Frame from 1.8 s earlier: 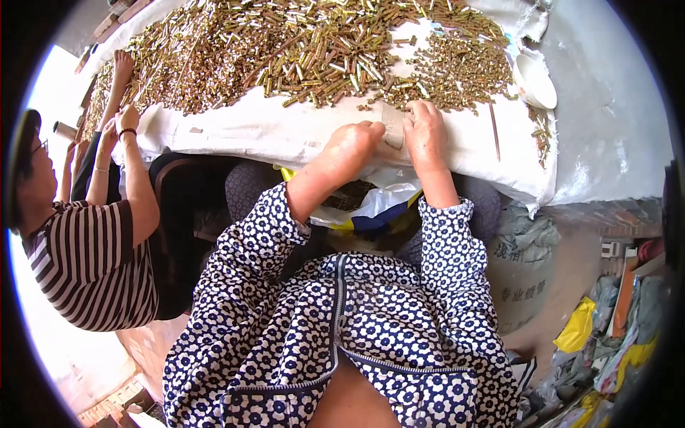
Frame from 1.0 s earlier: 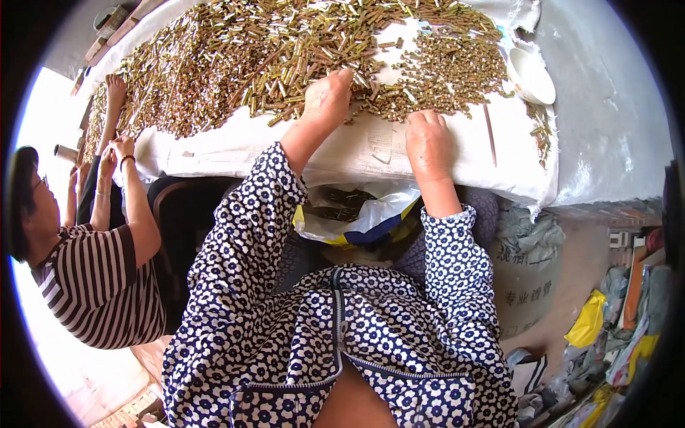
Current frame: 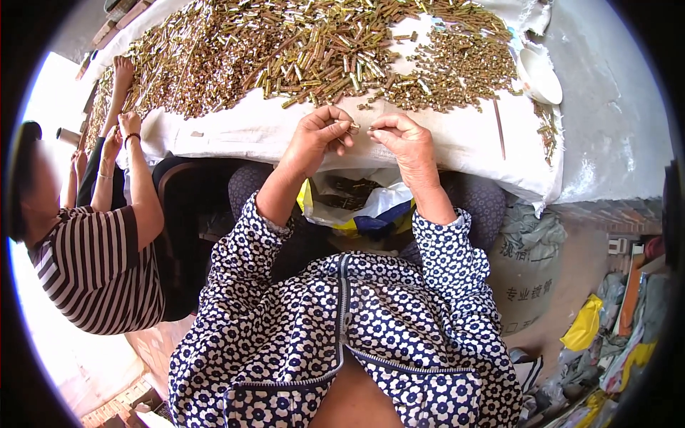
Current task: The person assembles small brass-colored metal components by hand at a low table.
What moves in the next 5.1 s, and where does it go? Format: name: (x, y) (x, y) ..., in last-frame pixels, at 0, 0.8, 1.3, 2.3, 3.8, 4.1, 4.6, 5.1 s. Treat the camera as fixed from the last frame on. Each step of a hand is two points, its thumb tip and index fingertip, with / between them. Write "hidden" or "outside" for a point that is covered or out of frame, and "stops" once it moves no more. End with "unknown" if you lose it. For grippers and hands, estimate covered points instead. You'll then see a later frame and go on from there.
left hand: (345, 121)/(348, 122) (350, 127)/(354, 125) (352, 125)/(356, 123) (365, 137)/(370, 130) (344, 103)/(345, 95) (336, 116)/(338, 114) (337, 118)/(340, 119) (359, 128)/(355, 127)
right hand: (375, 133)/(374, 127) (375, 135)/(371, 129) (369, 135)/(369, 129) (373, 110)/(367, 102) (374, 124)/(372, 117) (362, 131)/(362, 127) (362, 135)/(362, 129) (373, 137)/(371, 131)

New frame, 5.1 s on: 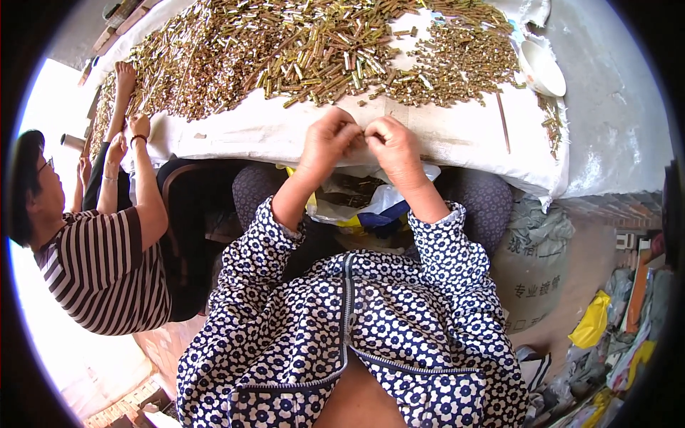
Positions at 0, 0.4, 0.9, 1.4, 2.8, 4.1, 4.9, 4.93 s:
brass-colored metal sleeve: (361, 132) (352, 138) (342, 146) hidden hidden hidden hidden hidden
left hand: (357, 127)/(352, 126) (368, 136)/(363, 130) (330, 138)/(335, 140) (349, 182)/(351, 181) (345, 133)/(344, 126) (371, 141)/(373, 137) (391, 75)/(386, 70) (391, 77)/(385, 71)
right hand: (371, 136)/(369, 130) (409, 118)/(409, 107) (411, 112)/(410, 106) (416, 110)/(413, 103) (380, 132)/(378, 123) (399, 133)/(396, 125) (429, 105)/(426, 101) (428, 104)/(425, 101)

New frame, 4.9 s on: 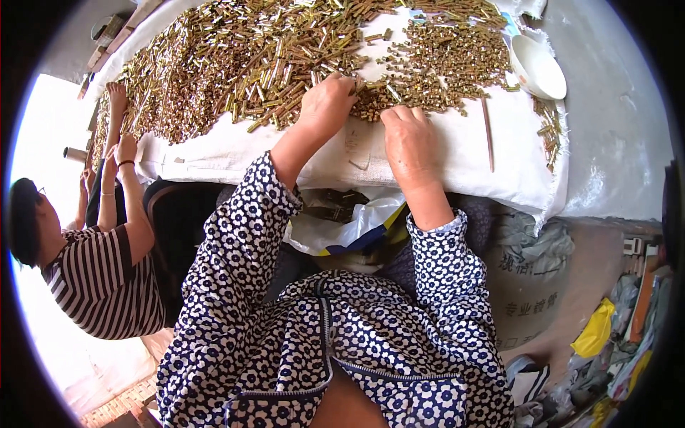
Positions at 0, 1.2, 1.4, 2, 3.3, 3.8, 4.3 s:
left hand: (353, 98)/(347, 92) (309, 159)/(310, 155) (312, 162)/(314, 156) (308, 155)/(312, 153) (352, 99)/(363, 98) (384, 100)/(392, 94) (325, 159)/(326, 153)
right hand: (391, 125)/(388, 122) (345, 158)/(347, 153) (338, 159)/(338, 154) (337, 158)/(336, 154) (400, 130)/(397, 124) (396, 136)/(393, 132) (352, 154)/(348, 146)

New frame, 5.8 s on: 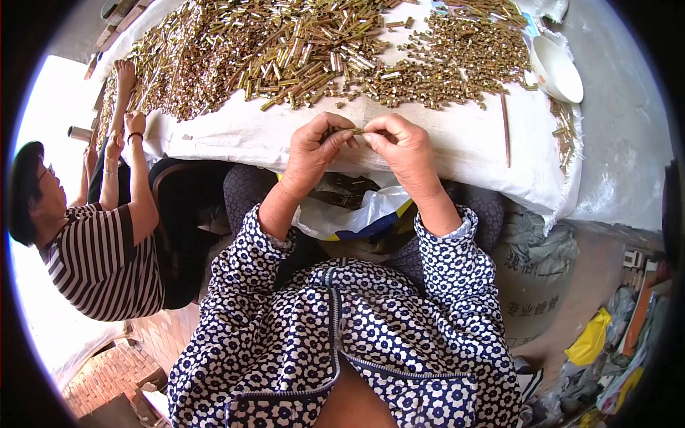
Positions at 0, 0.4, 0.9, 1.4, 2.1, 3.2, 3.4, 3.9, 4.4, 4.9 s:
brass-colored metal sleeve: hidden hidden hidden hidden hidden (348, 126) (339, 125) (328, 124) (334, 137) (334, 135)
small brass-colored cone nut: hidden hidden hidden hidden hidden (358, 131) (359, 129) (353, 136) (344, 141) (343, 139)
left hand: (350, 135)/(350, 129) (369, 144)/(375, 137) (369, 115)/(370, 106) (392, 70)/(392, 64) (363, 88)/(361, 77) (339, 117)/(343, 117) (338, 123)/(338, 122) (328, 129)/(328, 121) (321, 124)/(324, 123) (321, 123)/(322, 125)
right hand: (370, 136)/(368, 131) (420, 117)/(420, 104) (432, 110)/(431, 101) (422, 109)/(418, 100) (410, 112)/(408, 107) (362, 135)/(360, 126) (365, 134)/(363, 129) (359, 139)/(356, 133) (349, 146)/(349, 140) (350, 141)/(347, 136)

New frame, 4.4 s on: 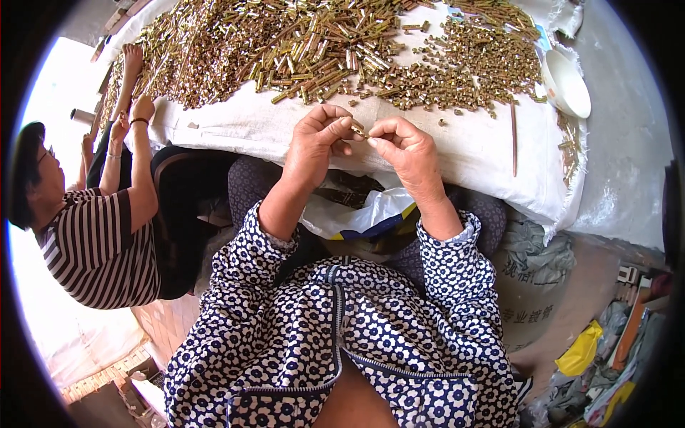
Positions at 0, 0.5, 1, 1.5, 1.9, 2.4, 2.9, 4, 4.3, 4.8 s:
brass-colored metal sleeve: hidden hidden hidden hidden hidden (359, 121) (363, 128) (358, 142) (344, 145) (333, 146)
brass-colored metal sleeve: hidden hidden hidden hidden hidden (337, 142) (337, 149) (341, 158) (330, 163) (323, 165)
left hand: (346, 117)/(348, 116) (346, 116)/(347, 118) (380, 141)/(379, 135) (379, 104)/(380, 100) (394, 90)/(394, 79) (351, 112)/(351, 113) (351, 120)/(351, 117) (346, 128)/(353, 131) (332, 136)/(341, 134) (316, 141)/(325, 138)
right hand: (372, 141)/(372, 135) (373, 136)/(372, 131) (412, 132)/(412, 125) (436, 119)/(436, 114) (428, 121)/(423, 113) (378, 138)/(377, 129) (379, 136)/(378, 131) (416, 127)/(415, 107) (413, 127)/(411, 109) (412, 125)/(408, 116)

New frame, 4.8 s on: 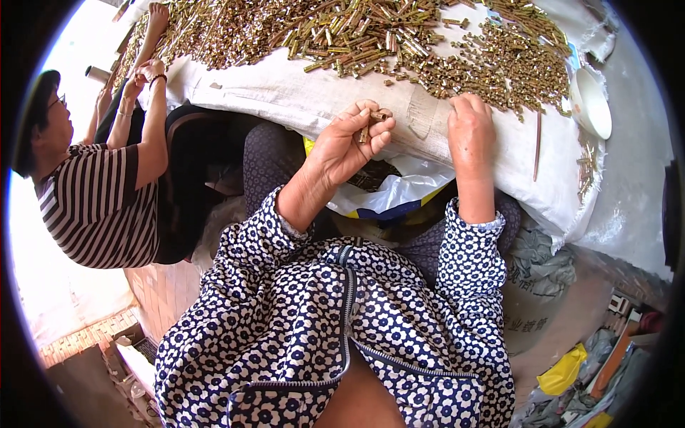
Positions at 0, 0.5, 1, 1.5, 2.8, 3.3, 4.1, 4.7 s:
brass-colored metal sleeve: (378, 116) (368, 128) (358, 141) (342, 144) hidden hidden hidden hidden
brass-colored metal sleeve: (364, 134) (399, 137) (449, 145) (397, 116) hidden hidden hidden hidden
brass-colored metal sleeve: hidden hidden hidden hidden hidden (392, 82) (406, 106) (407, 100)
left hand: (360, 108)/(371, 106) (376, 102)/(387, 97) (346, 129)/(355, 128) (329, 132)/(338, 134) (372, 57)/(368, 57) (392, 90)/(389, 89) (398, 110)/(402, 105) (394, 99)/(400, 96)
right hand: (455, 111)/(453, 101) (389, 130)/(383, 118) (422, 134)/(435, 121) (411, 124)/(407, 114) (461, 93)/(457, 86) (451, 106)/(447, 96) (422, 112)/(421, 104) (422, 107)/(422, 100)

